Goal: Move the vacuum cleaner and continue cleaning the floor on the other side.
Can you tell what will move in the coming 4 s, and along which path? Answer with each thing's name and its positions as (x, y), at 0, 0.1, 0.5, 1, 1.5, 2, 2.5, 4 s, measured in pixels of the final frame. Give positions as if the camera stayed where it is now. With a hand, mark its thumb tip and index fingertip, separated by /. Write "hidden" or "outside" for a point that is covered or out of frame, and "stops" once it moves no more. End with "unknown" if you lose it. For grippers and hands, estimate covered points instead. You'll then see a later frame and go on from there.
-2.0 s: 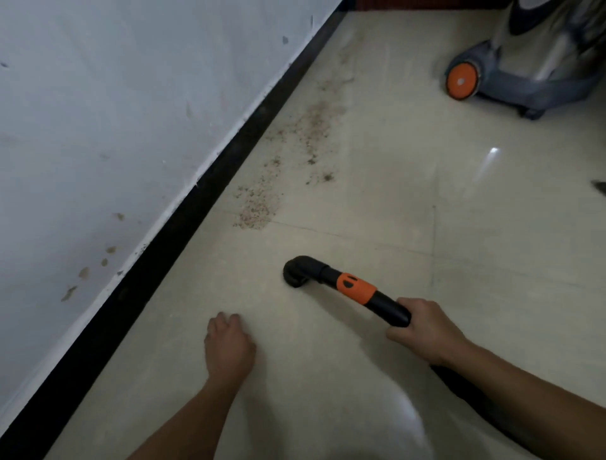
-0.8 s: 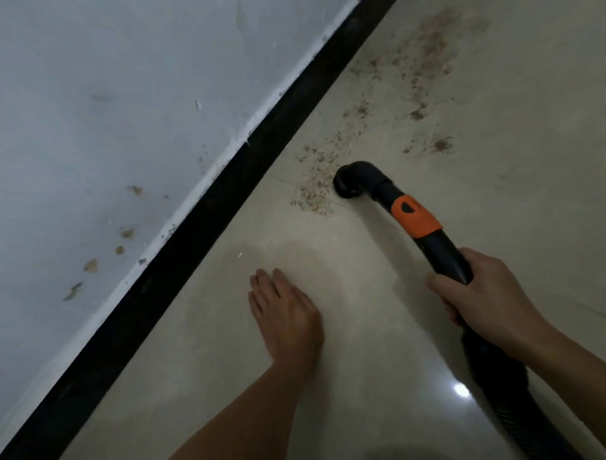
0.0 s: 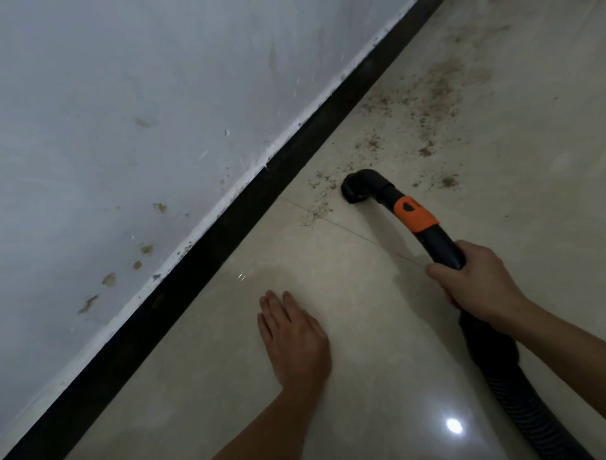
black and orange vacuum hose handle with brush nozzle: (416, 215) (399, 213) (355, 179) (401, 228) (360, 215) (399, 245) (594, 234) (439, 184)
left hand: (302, 317)/(285, 299) (301, 316)/(285, 298) (305, 318)/(287, 300) (305, 316)/(286, 297) (304, 317)/(286, 297) (303, 317)/(285, 297) (350, 246)/(327, 235) (351, 243)/(327, 237)
right hand: (428, 270)/(437, 267) (415, 263)/(424, 262) (366, 224)/(373, 220) (427, 284)/(435, 283) (377, 264)/(386, 260) (425, 300)/(438, 295) (594, 299)/outside (451, 236)/(464, 230)

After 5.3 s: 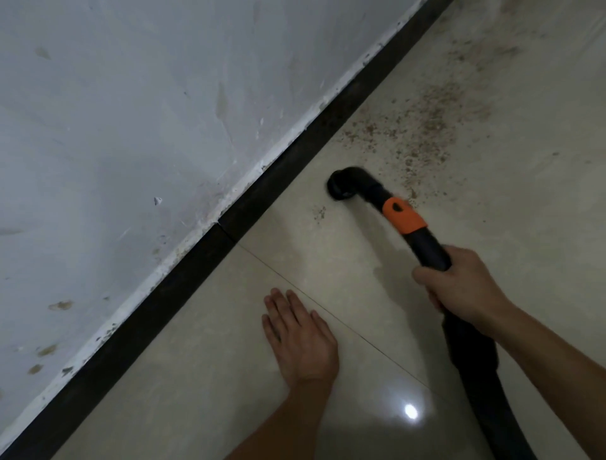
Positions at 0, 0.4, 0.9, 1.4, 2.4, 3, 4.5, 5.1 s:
black and orange vacuum hose handle with brush nozzle: (404, 217) (388, 255) (422, 305) (425, 275) (604, 353) (517, 244) (437, 159) (411, 141)
left hand: (312, 314)/(290, 298) (312, 315)/(289, 298) (312, 318)/(288, 298) (310, 319)/(290, 302) (349, 259)/(322, 239) (348, 260)/(322, 242) (347, 235)/(325, 225) (350, 227)/(321, 211)
right hand: (416, 275)/(425, 274) (402, 321)/(416, 319) (436, 375)/(456, 377) (424, 338)/(436, 334) (569, 421)/(588, 434) (530, 302)/(543, 302) (444, 207)/(452, 204) (420, 189)/(426, 187)

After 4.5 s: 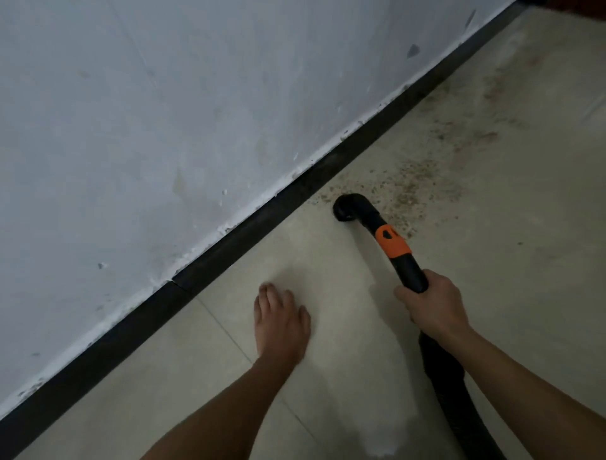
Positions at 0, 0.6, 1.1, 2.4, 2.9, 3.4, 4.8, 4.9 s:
black and orange vacuum hose handle with brush nozzle: (393, 242) (371, 220) (410, 272) (479, 258) (442, 236) (424, 205) (600, 348) outside
left hand: (301, 303)/(285, 288) (306, 296)/(283, 274) (304, 297)/(284, 275) (338, 274)/(320, 254) (338, 273)/(320, 253) (338, 274)/(320, 254) (348, 278)/(339, 256) (365, 271)/(354, 250)
right hand: (396, 291)/(404, 288) (376, 268)/(382, 267) (429, 327)/(443, 323) (479, 310)/(492, 313) (447, 283)/(457, 283) (428, 248)/(433, 247) outside outside

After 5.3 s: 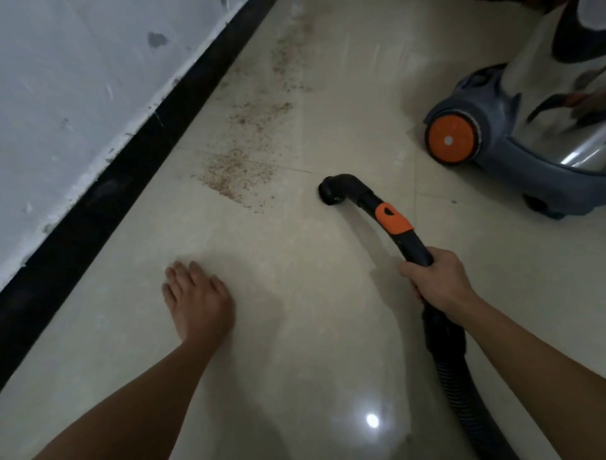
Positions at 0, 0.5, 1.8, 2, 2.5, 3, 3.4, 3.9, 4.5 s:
black and orange vacuum hose handle with brush nozzle: (395, 219) (379, 269) (423, 217) (393, 204) (325, 173) (319, 215) (298, 203) (282, 195) (249, 163)
left hand: (210, 279)/(188, 265) (210, 280)/(188, 267) (194, 239)/(170, 232) (195, 236)/(170, 232) (194, 233)/(170, 229) (195, 234)/(171, 229) (196, 234)/(171, 231) (194, 232)/(172, 230) (194, 232)/(169, 226)
right hand: (401, 269)/(409, 271) (401, 327)/(405, 323) (420, 268)/(423, 256) (393, 252)/(396, 244) (333, 215)/(339, 210) (329, 255)/(337, 247) (310, 243)/(317, 234) (293, 230)/(298, 222) (259, 199)/(265, 193)

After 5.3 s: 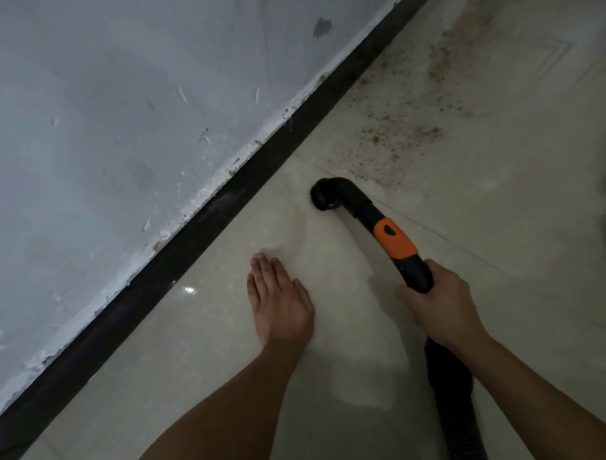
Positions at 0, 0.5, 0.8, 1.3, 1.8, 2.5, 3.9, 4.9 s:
black and orange vacuum hose handle with brush nozzle: (397, 239) (496, 263) (422, 214) (375, 156) (387, 202) (540, 263) (476, 183) (437, 168)
left hand: (294, 278)/(269, 257) (295, 280)/(269, 260) (298, 279)/(271, 257) (298, 279)/(270, 260) (300, 278)/(272, 255) (360, 237)/(341, 219) (363, 234)/(339, 211) (364, 234)/(339, 211)
right hand: (399, 291)/(414, 292) (482, 312)/(497, 318) (416, 259)/(430, 260) (374, 197)/(384, 197) (400, 249)/(410, 243) (539, 296)/(548, 304) (469, 216)/(479, 214) (437, 200)/(446, 204)

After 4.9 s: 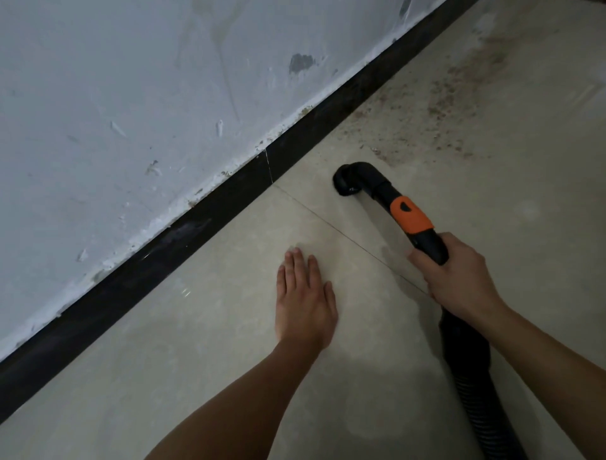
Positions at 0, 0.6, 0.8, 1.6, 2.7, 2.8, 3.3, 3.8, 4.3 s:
black and orange vacuum hose handle with brush nozzle: (412, 215) (463, 238) (522, 250) (461, 170) (400, 157) (404, 154) (522, 197) (450, 191) (398, 188)
left hand: (330, 280)/(308, 251) (331, 259)/(317, 244) (338, 197)/(318, 185) (341, 194)/(319, 182) (346, 187)/(318, 176) (344, 188)/(318, 176) (343, 192)/(319, 178) (340, 200)/(324, 185) (286, 218)/(281, 208)
right hand: (409, 251)/(421, 256) (462, 282)/(473, 276) (514, 292)/(523, 290) (466, 209)/(473, 194) (421, 187)/(424, 180) (421, 185)/(426, 179) (524, 245)/(538, 237) (459, 234)/(471, 228) (412, 224)/(422, 216)

